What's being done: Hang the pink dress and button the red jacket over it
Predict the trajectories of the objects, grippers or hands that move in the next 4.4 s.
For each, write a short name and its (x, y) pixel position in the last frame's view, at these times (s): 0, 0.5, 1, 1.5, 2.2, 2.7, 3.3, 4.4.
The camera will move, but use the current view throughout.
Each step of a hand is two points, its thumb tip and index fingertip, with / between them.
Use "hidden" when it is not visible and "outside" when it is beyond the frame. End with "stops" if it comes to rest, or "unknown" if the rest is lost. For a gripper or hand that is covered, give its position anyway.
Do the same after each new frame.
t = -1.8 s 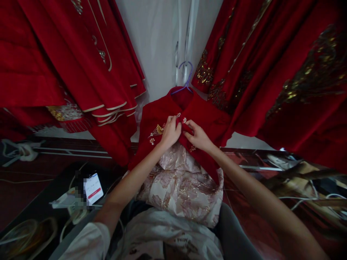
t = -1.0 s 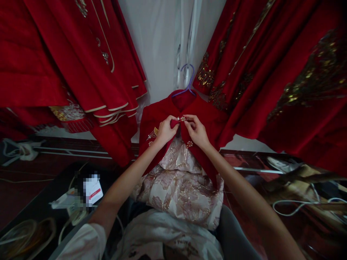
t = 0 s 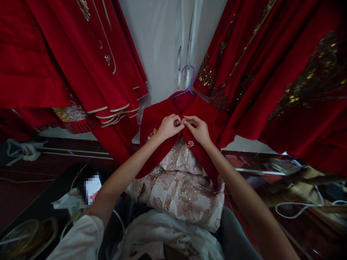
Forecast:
left hand: (183, 124)/(181, 125) (182, 125)/(183, 125) (180, 134)/(187, 137) (168, 133)/(167, 132) (155, 131)/(153, 127) (159, 133)/(156, 128) (158, 130)/(156, 129) (160, 130)/(159, 127)
right hand: (185, 122)/(184, 117) (184, 125)/(184, 115) (201, 143)/(193, 129) (197, 142)/(190, 138) (185, 140)/(185, 137) (178, 145)/(179, 141) (177, 133)/(180, 129) (163, 126)/(162, 125)

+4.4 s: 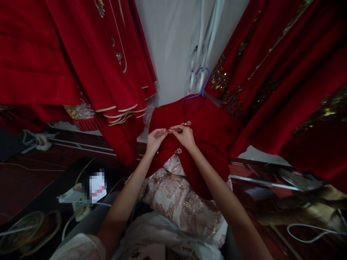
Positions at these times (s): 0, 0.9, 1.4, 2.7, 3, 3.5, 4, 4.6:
left hand: (167, 134)/(166, 131) (167, 137)/(167, 134) (162, 147)/(160, 142) (169, 165)/(167, 162) (169, 164)/(170, 161) (170, 161)/(169, 158) (168, 161)/(169, 158) (154, 152)/(155, 149)
right hand: (171, 130)/(170, 129) (171, 133)/(170, 131) (183, 141)/(180, 139) (183, 164)/(184, 157) (172, 163)/(175, 156) (173, 159)/(173, 156) (173, 158)/(171, 156) (187, 149)/(186, 147)

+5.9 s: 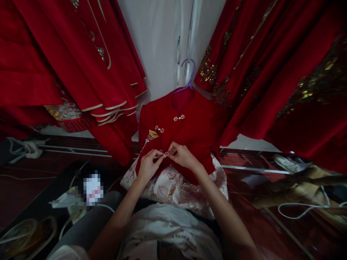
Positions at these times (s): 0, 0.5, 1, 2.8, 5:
left hand: (164, 156)/(164, 156) (161, 141)/(160, 138) (160, 130)/(160, 133) (101, 184)/(101, 179) unknown
right hand: (168, 155)/(170, 153) (171, 157)/(174, 154) (171, 157)/(173, 154) (175, 152)/(175, 153) (174, 153)/(175, 154)

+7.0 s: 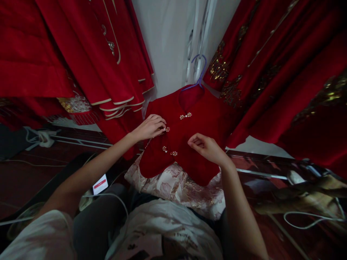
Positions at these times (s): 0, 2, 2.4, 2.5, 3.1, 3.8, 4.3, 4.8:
red jacket with flower clasps: (184, 134) (190, 105) (190, 107) (190, 111) (236, 160) stops
pink brocade dress: (178, 186) (178, 186) (178, 186) (178, 186) (182, 164) (180, 166) (185, 166) (186, 168)
right hand: (190, 144)/(190, 145) (217, 104)/(227, 102) (227, 99)/(236, 106) (228, 98)/(236, 110) (235, 103)/(228, 117) (237, 131)/(237, 135) (238, 122)/(234, 125) (256, 132)/(256, 130)

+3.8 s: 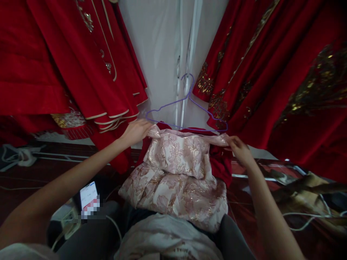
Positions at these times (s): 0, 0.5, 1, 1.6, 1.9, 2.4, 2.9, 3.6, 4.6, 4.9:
pink brocade dress: (176, 176) (181, 175) (183, 177) (184, 177) (184, 176) (185, 177) (183, 180) (179, 176) stops
left hand: (152, 128)/(152, 128) (187, 139)/(186, 140) (186, 141)/(186, 143) (184, 141)/(183, 141) (187, 142)/(187, 143) (190, 140)/(190, 142) (190, 143)/(189, 145) (136, 123)/(139, 125) (155, 137)/(152, 135) (148, 122)/(148, 124)
right hand: (225, 138)/(226, 141) (224, 130)/(222, 132) (240, 138)/(241, 136) (248, 138)/(247, 136) (235, 124)/(233, 121) unknown

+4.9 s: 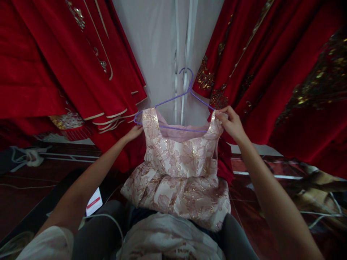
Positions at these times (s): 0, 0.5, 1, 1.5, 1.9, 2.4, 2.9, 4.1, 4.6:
red jacket with flower clasps: (223, 159) (146, 131) (164, 128) (163, 132) (170, 128) (175, 128) (176, 138) (179, 140) (179, 141)
pink brocade dress: (179, 173) (180, 177) (180, 179) (181, 183) stops
left hand: (147, 122)/(146, 123) (160, 83)/(162, 95) (168, 141)/(164, 142) (173, 101)/(169, 98) (176, 110)/(175, 105) (174, 110)/(172, 105) (174, 111)/(172, 106) (171, 124)/(163, 109) (173, 131)/(166, 120)
right hand: (217, 114)/(218, 115) (215, 115)/(215, 115) (206, 106)/(205, 114) (201, 108)/(201, 105) (221, 103)/(219, 96) (261, 108)/(253, 100) (204, 140)/(205, 142) (191, 131)/(191, 127) (187, 129)/(194, 122)

